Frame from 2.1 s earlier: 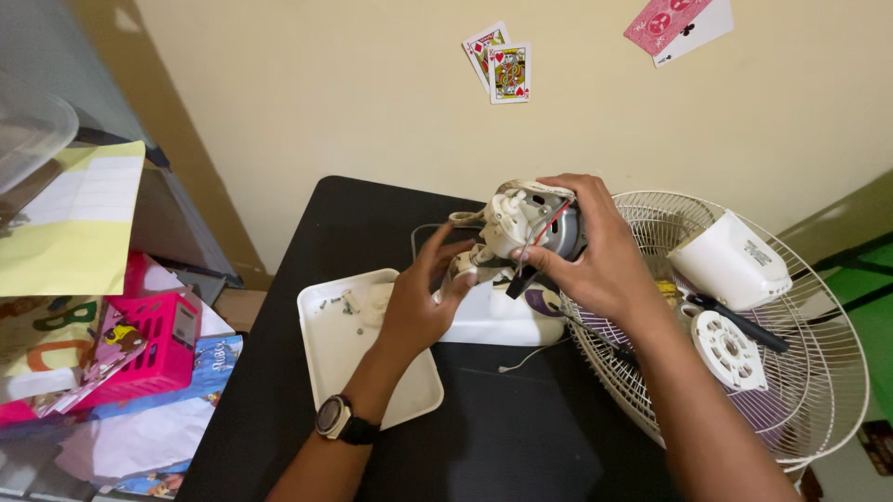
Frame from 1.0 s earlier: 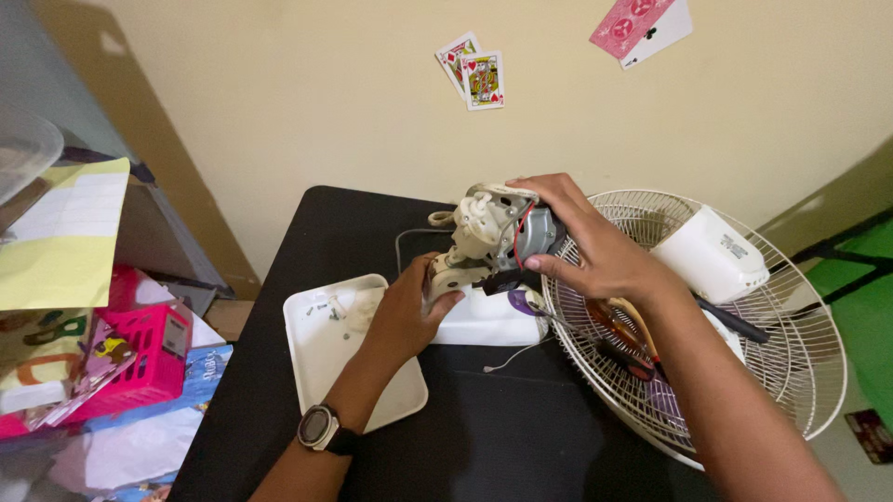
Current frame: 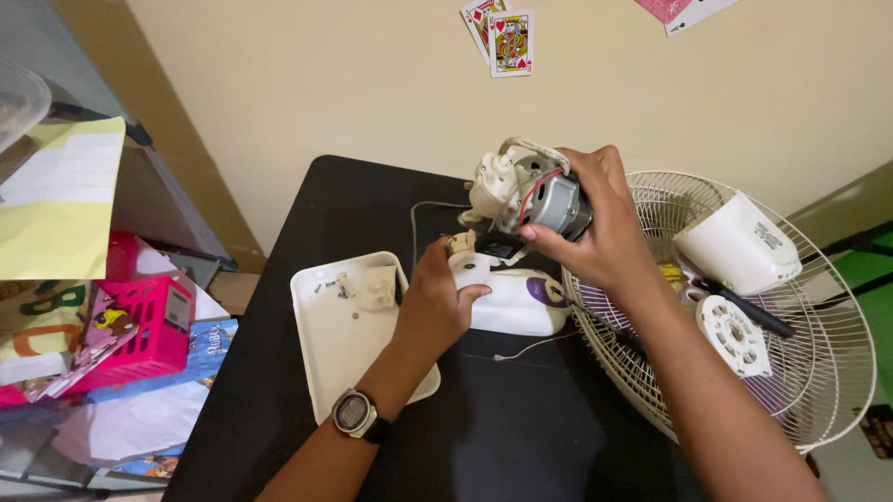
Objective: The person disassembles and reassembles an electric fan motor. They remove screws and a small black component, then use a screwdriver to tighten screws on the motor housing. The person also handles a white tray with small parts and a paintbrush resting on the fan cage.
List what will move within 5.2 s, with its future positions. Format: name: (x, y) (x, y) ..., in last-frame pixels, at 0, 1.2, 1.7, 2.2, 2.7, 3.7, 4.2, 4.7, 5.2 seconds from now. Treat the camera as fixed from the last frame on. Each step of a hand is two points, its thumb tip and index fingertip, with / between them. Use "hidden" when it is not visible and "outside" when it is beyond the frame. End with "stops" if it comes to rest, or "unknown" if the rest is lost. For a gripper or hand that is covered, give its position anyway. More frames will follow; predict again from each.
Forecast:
electric fan motor on white base: (530, 209) (526, 203) (526, 202) (529, 208) (531, 200) (527, 190) (532, 201) (527, 228) (529, 200)
left hand: (489, 287)/(448, 240) (486, 288)/(446, 240) (487, 287)/(447, 240) (492, 308)/(453, 265) (489, 292)/(454, 250) (490, 291)/(451, 245) (484, 289)/(453, 252) stops
right hand: (523, 235)/(555, 150) (512, 220)/(558, 149) (508, 213)/(557, 154) (516, 218)/(559, 164) (525, 220)/(559, 146) (510, 193)/(565, 141) (532, 222)/(554, 145) (551, 258)/(536, 176) (533, 226)/(551, 145)

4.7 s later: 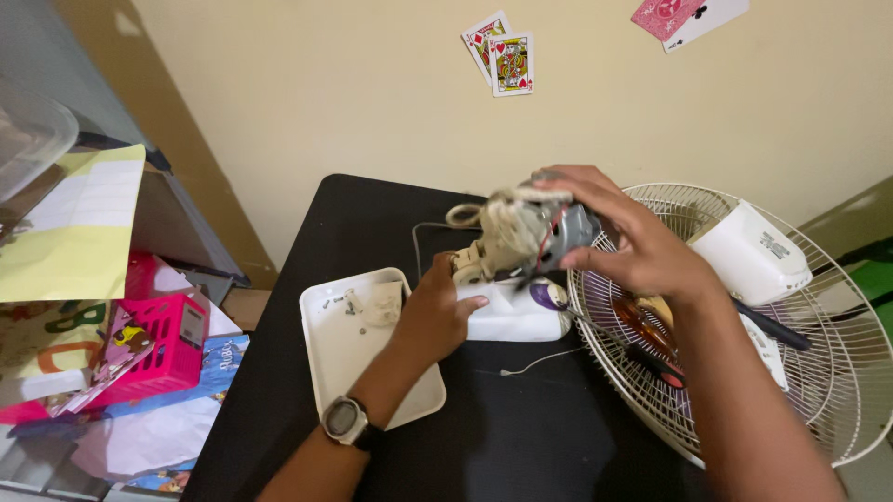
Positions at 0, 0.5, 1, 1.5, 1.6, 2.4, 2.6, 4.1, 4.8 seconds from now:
electric fan motor on white base: (530, 240) (531, 213) (522, 203) (530, 221) (528, 224) (529, 210) (527, 209) (534, 223) (532, 213)
right hand: (554, 269)/(536, 189) (535, 238)/(551, 159) (512, 214)/(550, 144) (544, 248)/(550, 164) (550, 255)/(550, 169) (538, 237)/(551, 154) (530, 230)/(554, 152) (556, 248)/(555, 165) (551, 240)/(565, 153)

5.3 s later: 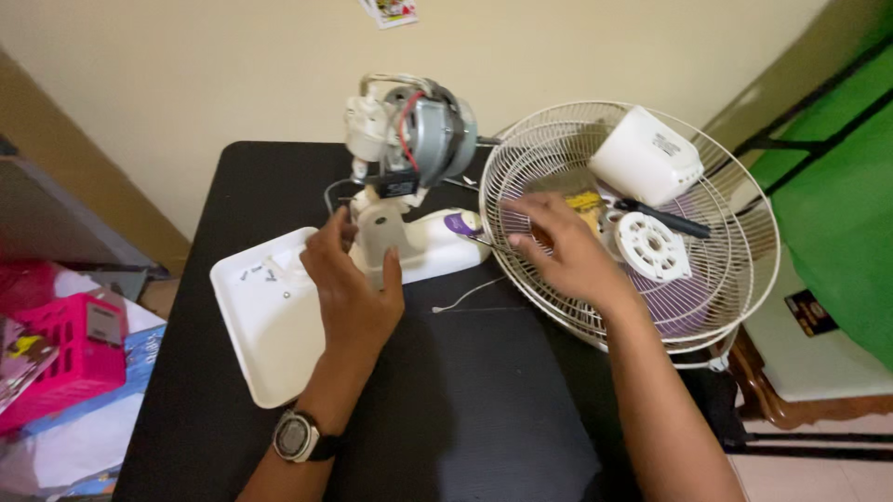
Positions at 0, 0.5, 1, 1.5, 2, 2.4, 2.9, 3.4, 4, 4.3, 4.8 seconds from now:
screwdriver with red and black handle: (508, 251) (519, 259) (411, 296) (309, 298) (345, 306) (354, 301) hidden hidden (397, 327) stops
small metal screw: hidden hidden hidden hidden (316, 277) (321, 272) (328, 276) (334, 278) (393, 248) (431, 216) (423, 190)
left hand: (390, 252)/(344, 212) (456, 280)/(455, 267) (301, 295)/(297, 285) (273, 300)/(270, 292) (292, 301)/(289, 296) (317, 303)/(317, 289) (330, 288)/(317, 265) (330, 286)/(322, 271) (353, 269)/(355, 237) (376, 224)/(358, 193) (379, 200)/(352, 179)
right hand: (508, 243)/(502, 200) (527, 264)/(522, 251) (429, 301)/(424, 282) (337, 306)/(334, 289) (367, 313)/(362, 294) (374, 305)/(368, 284) (340, 282)/(340, 267) (342, 284)/(345, 276) (394, 251)/(397, 247) (438, 219)/(444, 215) (433, 192)/(435, 178)

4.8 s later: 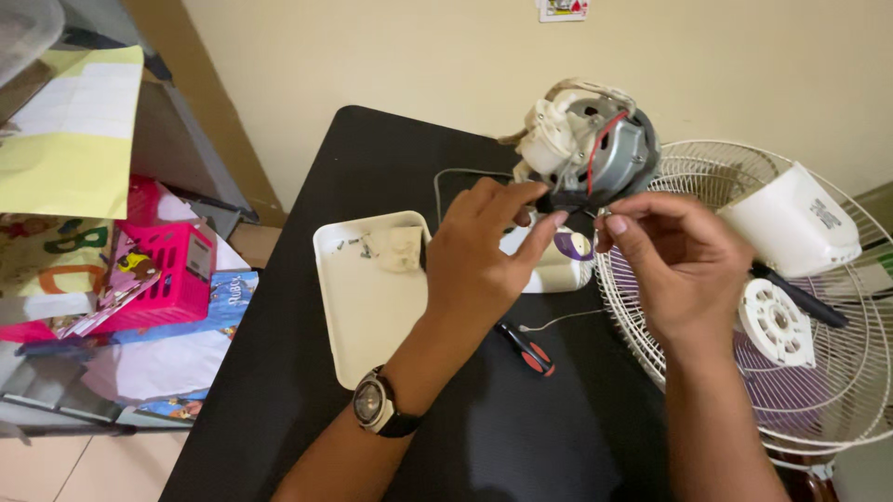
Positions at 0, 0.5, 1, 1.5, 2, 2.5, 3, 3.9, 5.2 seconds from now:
electric fan motor on white base: (583, 159) (584, 160) (580, 157) (570, 151) (568, 153) (565, 150) stops
small metal screw: (603, 213) (618, 195) (618, 157) (585, 150) (582, 146) (574, 143) (573, 146) hidden hidden
left hand: (559, 215)/(540, 187) (559, 209)/(541, 174) (556, 191)/(528, 169) (556, 193)/(544, 147) (554, 193)/(539, 146) (554, 195)/(544, 147) (555, 201)/(553, 146) (559, 201)/(553, 152) (551, 197)/(551, 143)
right hand: (615, 218)/(622, 204) (626, 199)/(635, 180) (626, 161)/(630, 142) (593, 155)/(595, 132) (589, 152)/(591, 132) (582, 151)/(583, 129) (579, 157)/(583, 129) (589, 161)/(583, 137) (578, 151)/(574, 128)

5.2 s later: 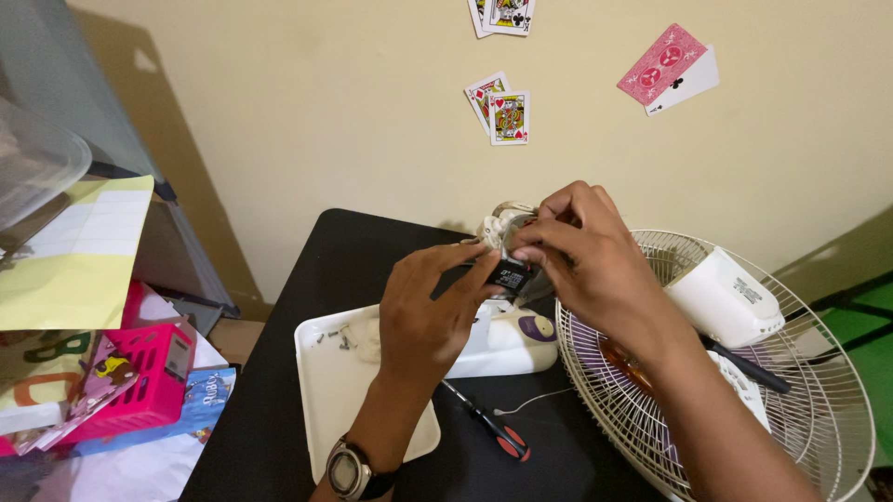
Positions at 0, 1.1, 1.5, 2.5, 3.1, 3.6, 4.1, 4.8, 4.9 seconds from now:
electric fan motor on white base: (508, 251) (511, 251) (511, 251) (508, 257) (508, 253) (536, 253) stops
screwdriver with red and black handle: (490, 423) (490, 423) (490, 423) (490, 423) (490, 423) (490, 423) (469, 394) (471, 378) (475, 377)
left hand: (503, 291)/(496, 252) (503, 288)/(495, 253) (502, 286)/(494, 252) (506, 287)/(495, 252) (505, 288)/(497, 251) (484, 307)/(478, 266) (421, 373)/(422, 353) (415, 378)/(415, 357) (416, 377)/(416, 356)
right hand: (520, 254)/(514, 239) (519, 257)/(513, 242) (523, 258)/(514, 236) (515, 256)/(508, 233) (518, 252)/(514, 240) (571, 293)/(586, 279) (467, 398)/(476, 377) (478, 379)/(482, 375) (479, 377)/(483, 372)

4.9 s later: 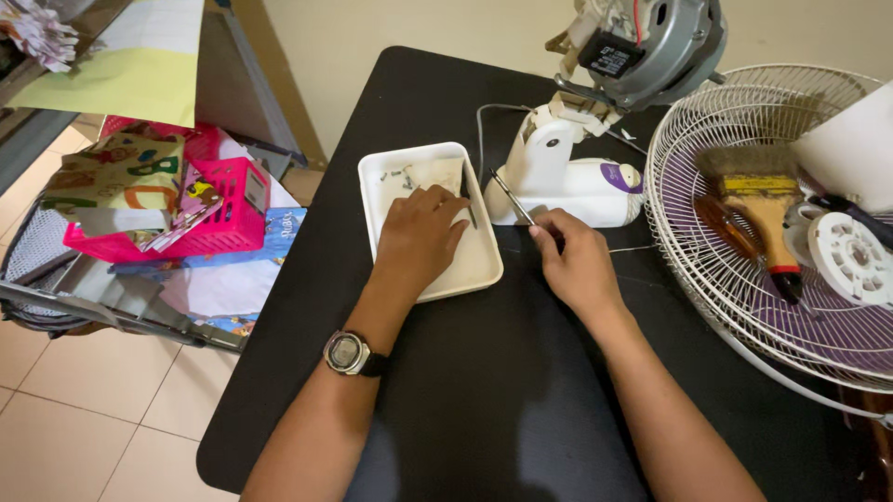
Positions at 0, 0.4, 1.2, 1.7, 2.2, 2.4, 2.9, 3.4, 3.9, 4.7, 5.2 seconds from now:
electric fan motor on white base: (633, 61) (633, 61) (611, 60) (608, 56) (616, 92) (599, 108) (572, 142) (555, 166) (553, 188) (572, 194) (587, 200)
screwdriver with red and black handle: (532, 223) (605, 208) (701, 193) (747, 117) (706, 128) (672, 155) (638, 203) (627, 221) (611, 231) (613, 291) (614, 292)
left hand: (465, 225)/(467, 202) (515, 181)/(507, 133) (553, 150)/(535, 108) (546, 137)/(525, 87) (537, 115)/(543, 74) (537, 123)/(533, 74) (521, 141)/(535, 87) (509, 180)/(509, 146) (522, 227)/(523, 191) (549, 248)/(547, 210) (559, 255)/(562, 209)
right hand: (534, 228)/(539, 224) (607, 223)/(609, 224) (695, 210)/(683, 212) (701, 109)/(732, 55) (662, 126)/(705, 67) (636, 155)/(680, 101) (597, 205)/(638, 159) (588, 220)/(615, 179) (568, 232)/(589, 195) (613, 313)/(611, 281) (616, 312)/(616, 289)

